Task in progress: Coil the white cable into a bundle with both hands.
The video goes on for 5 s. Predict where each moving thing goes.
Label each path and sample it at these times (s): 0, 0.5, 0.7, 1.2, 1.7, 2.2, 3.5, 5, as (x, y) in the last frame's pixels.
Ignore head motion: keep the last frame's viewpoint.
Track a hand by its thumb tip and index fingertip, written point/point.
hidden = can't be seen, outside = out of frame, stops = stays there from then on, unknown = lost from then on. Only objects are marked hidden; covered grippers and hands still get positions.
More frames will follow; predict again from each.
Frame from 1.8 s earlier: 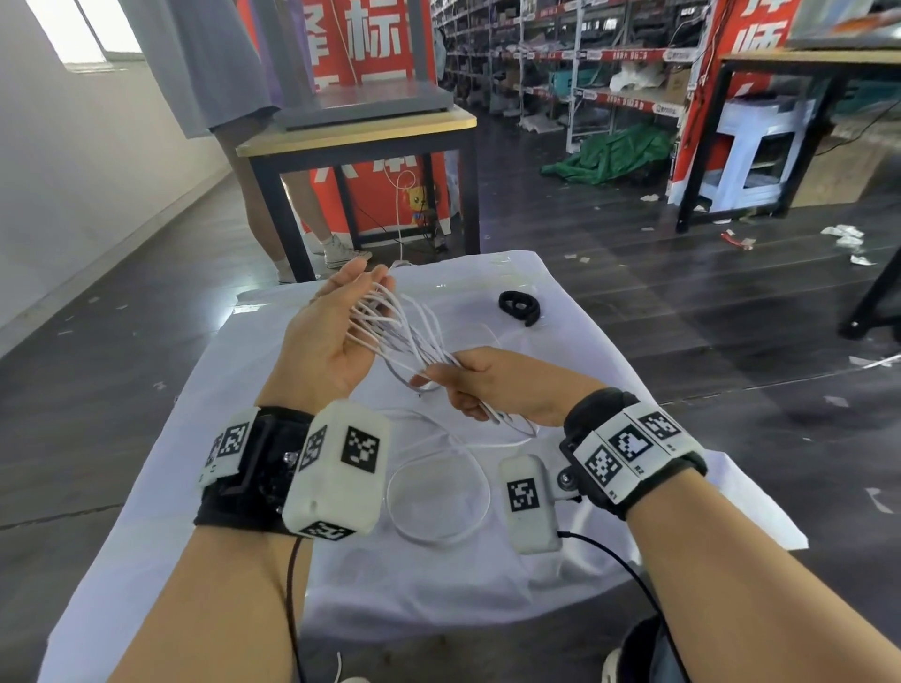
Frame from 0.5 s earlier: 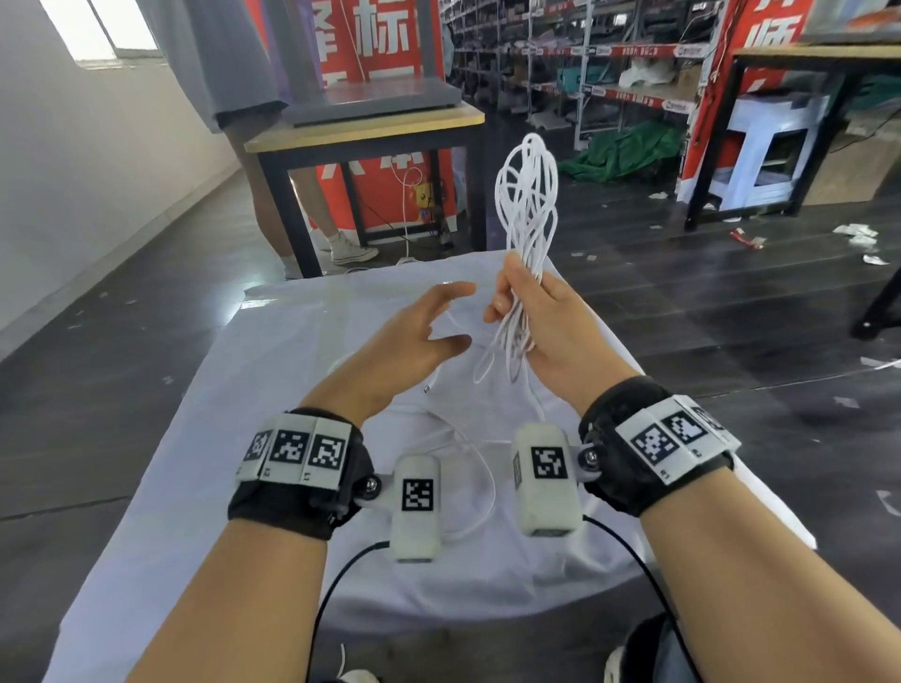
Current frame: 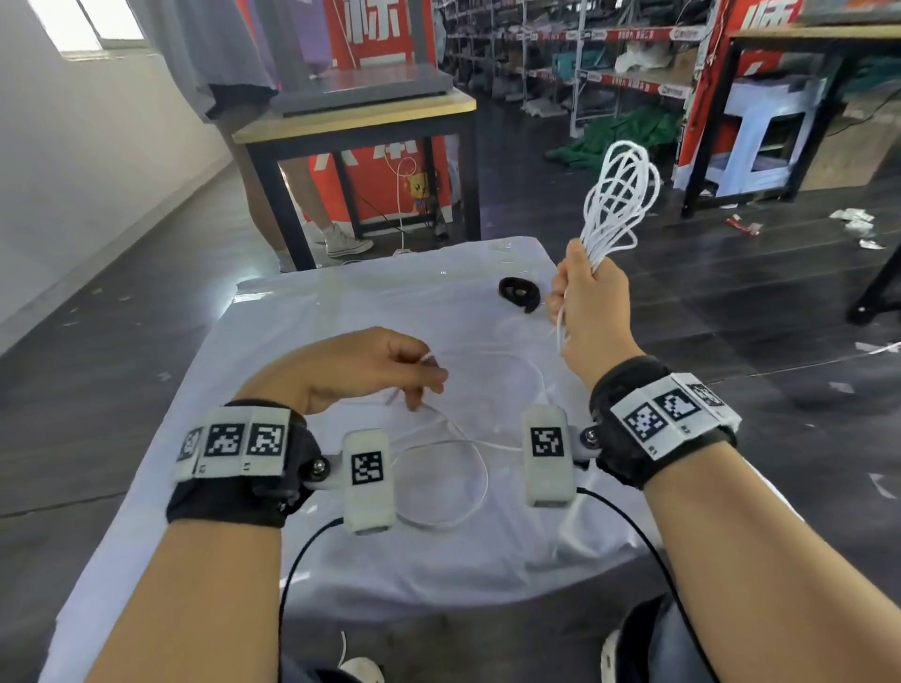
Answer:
white cable: (602, 242) (439, 318) (429, 336) (421, 321) (420, 330) (414, 331) (537, 255) (440, 342)
left hand: (450, 371)/(445, 393) (376, 263)/(391, 275) (375, 264)/(386, 278) (357, 247)/(360, 267) (350, 257)/(370, 274) (337, 260)/(359, 272) (466, 327)/(480, 314) (412, 292)/(412, 291)
right hand: (571, 245)/(569, 275) (439, 311)/(457, 376) (424, 346)/(448, 384) (425, 327)/(441, 365) (427, 339)/(421, 366) (414, 356)/(418, 389) (511, 266)/(509, 275) (437, 346)/(453, 379)

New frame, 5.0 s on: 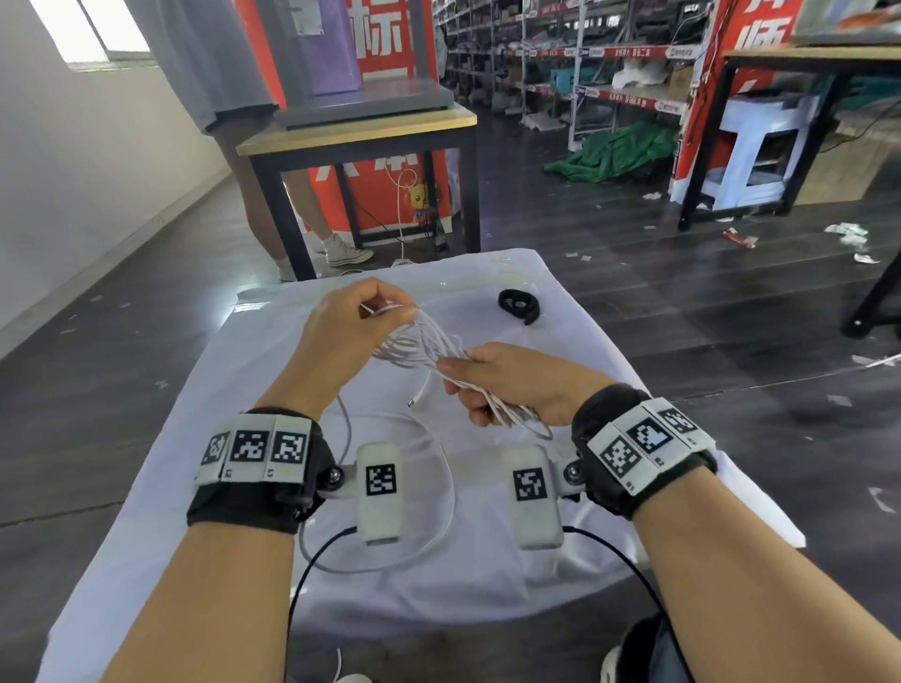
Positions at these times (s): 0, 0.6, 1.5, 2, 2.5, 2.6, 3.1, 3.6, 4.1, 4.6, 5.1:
white cable: (439, 355) (427, 335) (457, 316) (451, 316) (454, 314) (456, 314) (439, 330) (452, 322) (459, 321) (520, 285) (600, 280)
left hand: (412, 305)/(412, 304) (371, 266)/(380, 276) (391, 272)/(403, 288) (388, 295)/(397, 299) (408, 286)/(409, 285) (406, 285)/(406, 285) (372, 284)/(376, 284) (398, 288)/(406, 289) (401, 282)/(407, 281) (413, 304)/(419, 297) (463, 377)/(468, 387)
right hand: (437, 358)/(451, 391) (430, 342)/(439, 372) (451, 326)/(454, 355) (445, 331)/(436, 352) (445, 328)/(433, 352) (448, 325)/(439, 346) (428, 342)/(431, 364) (428, 340)/(431, 352) (434, 347)/(440, 360) (497, 294)/(496, 306) (567, 288)/(571, 298)

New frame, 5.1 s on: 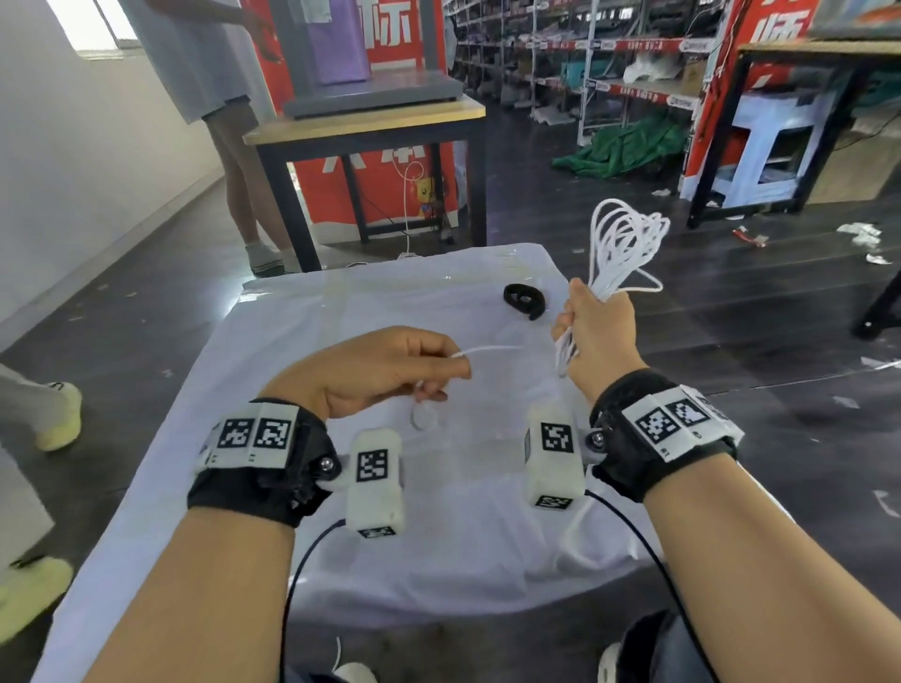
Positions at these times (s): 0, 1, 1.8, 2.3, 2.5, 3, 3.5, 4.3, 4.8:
white cable: (610, 275) (456, 330) (444, 332) (449, 321) (446, 329) (449, 342) (438, 338) (431, 341) (553, 283)
left hand: (468, 370)/(472, 381) (405, 277)/(388, 301) (387, 251)/(400, 272) (392, 253)/(426, 269) (422, 285)/(424, 264) (416, 286)/(420, 276) (381, 289)/(390, 284) (380, 292)/(386, 288) (493, 382)/(504, 401)
right hand: (575, 283)/(579, 293) (441, 354)/(446, 365) (426, 361)/(419, 370) (436, 338)/(442, 360) (429, 343)/(440, 373) (423, 365)/(425, 387) (431, 368)/(427, 364) (425, 364)/(433, 379) (539, 290)/(533, 303)

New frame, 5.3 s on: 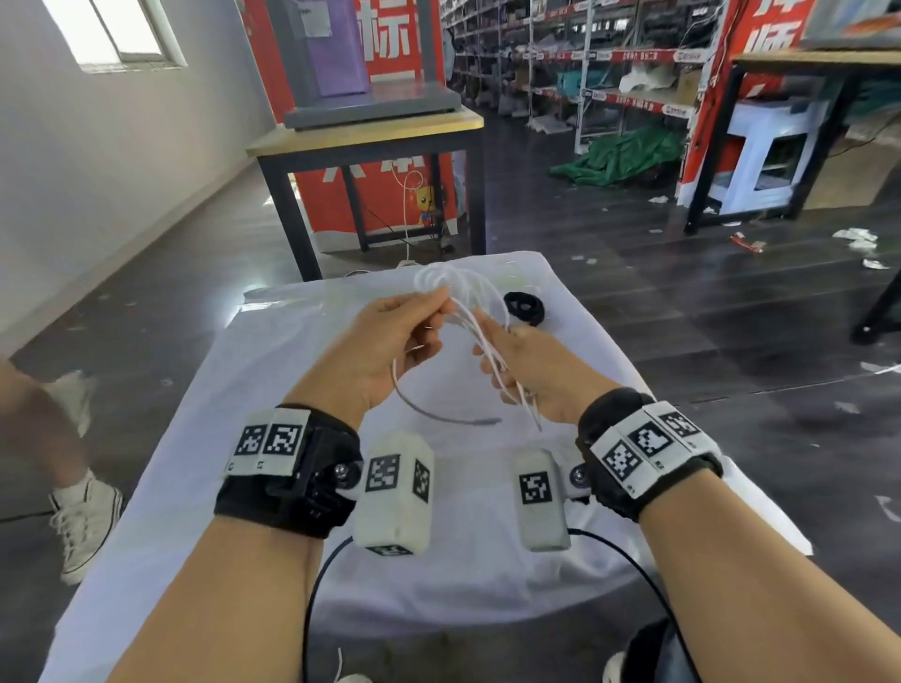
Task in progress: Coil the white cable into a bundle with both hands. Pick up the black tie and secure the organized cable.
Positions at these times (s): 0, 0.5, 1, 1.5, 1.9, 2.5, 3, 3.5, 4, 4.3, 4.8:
white cable: (476, 324) (448, 344) (445, 331) (442, 332) (439, 360) (433, 369) (438, 351) (435, 355) (470, 370) (448, 389) (456, 386)
left hand: (448, 291)/(458, 309) (416, 287)/(404, 320) (383, 270)/(393, 291) (375, 273)/(393, 291) (384, 270)/(408, 308) (406, 324)/(399, 318) (384, 310)/(381, 307) (394, 325)/(390, 317) (438, 413)/(496, 340) (445, 399)/(433, 396) (448, 382)/(436, 382)
right hand: (470, 308)/(477, 351) (448, 363)/(458, 382) (441, 358)/(444, 369) (438, 359)/(447, 368) (428, 384)/(451, 401) (432, 381)/(442, 404) (429, 376)/(434, 372) (434, 386)/(435, 396) (445, 385)/(448, 387) (439, 414)/(455, 417) (455, 408)/(457, 400)

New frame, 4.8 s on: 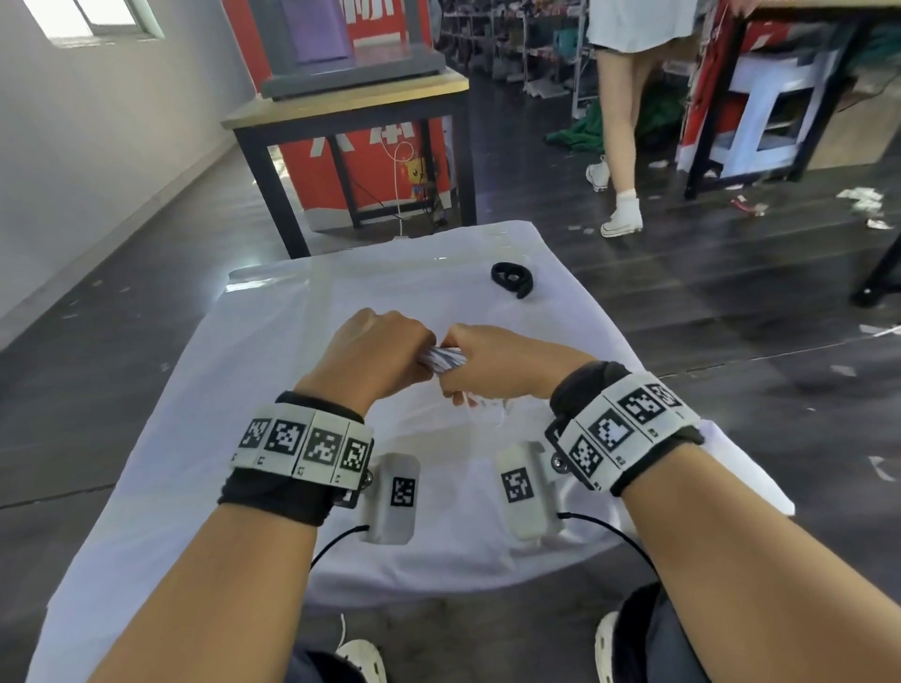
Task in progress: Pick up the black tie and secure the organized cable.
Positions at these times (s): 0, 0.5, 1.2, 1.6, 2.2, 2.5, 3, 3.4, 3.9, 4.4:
white cable: (443, 359) (476, 323) (601, 277) (591, 278) (498, 288) (484, 295) (459, 306) (468, 297) (476, 299) (464, 301)
black strap tie: (512, 277) (512, 277) (527, 278) (504, 278) (480, 328) (458, 333) (425, 325) (413, 317) (447, 334) (441, 336)
left hand: (436, 355)/(424, 356) (476, 337)/(462, 330) (531, 316)/(537, 292) (508, 289)/(509, 292) (468, 303)/(481, 298) (452, 301)/(464, 296) (376, 288)/(388, 297) (312, 307)/(319, 312) (404, 302)/(416, 319) (429, 298)/(434, 308)
right hand: (442, 381)/(445, 373) (463, 331)/(470, 349) (597, 293)/(594, 310) (587, 294)/(580, 307) (483, 296)/(496, 328) (464, 295)/(469, 320) (441, 321)/(443, 327) (450, 314)/(466, 321) (456, 307)/(467, 314) (443, 317)/(442, 323)

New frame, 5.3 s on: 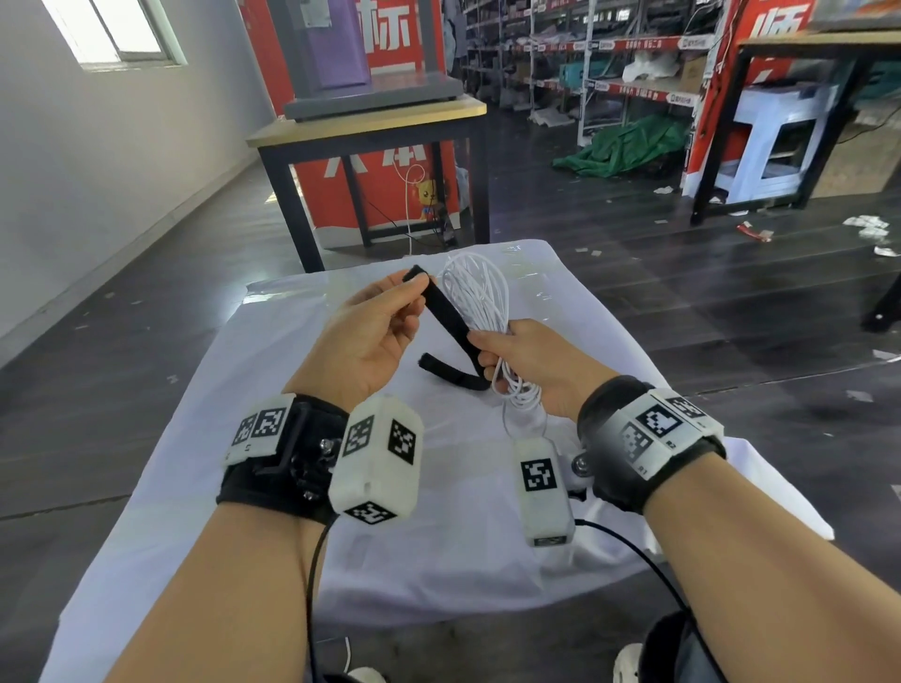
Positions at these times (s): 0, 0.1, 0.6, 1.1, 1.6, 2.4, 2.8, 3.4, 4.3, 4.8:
white cable: (490, 321) (490, 319) (490, 322) (514, 385) (515, 394) (493, 359) (490, 357) (486, 327) (489, 310) (489, 313)
black strap tie: (458, 335) (459, 333) (456, 336) (473, 361) (487, 380) (476, 377) (472, 383) (484, 367) (478, 329) (481, 333)
left hand: (425, 282)/(422, 273) (421, 275)/(410, 261) (411, 277)/(417, 269) (488, 322)/(519, 316) (490, 361)/(509, 334) (469, 372)/(466, 359) (467, 367)/(452, 351) (508, 335)/(498, 341) (477, 314)/(486, 343) (476, 329)/(483, 338)
right hand: (469, 335)/(474, 345) (468, 336)/(473, 347) (468, 336)/(473, 347) (478, 356)/(479, 370) (495, 383)/(484, 390) (471, 377)/(471, 343) (473, 369)/(478, 371) (502, 342)/(498, 345) (488, 326)/(493, 344) (489, 337)/(490, 345)

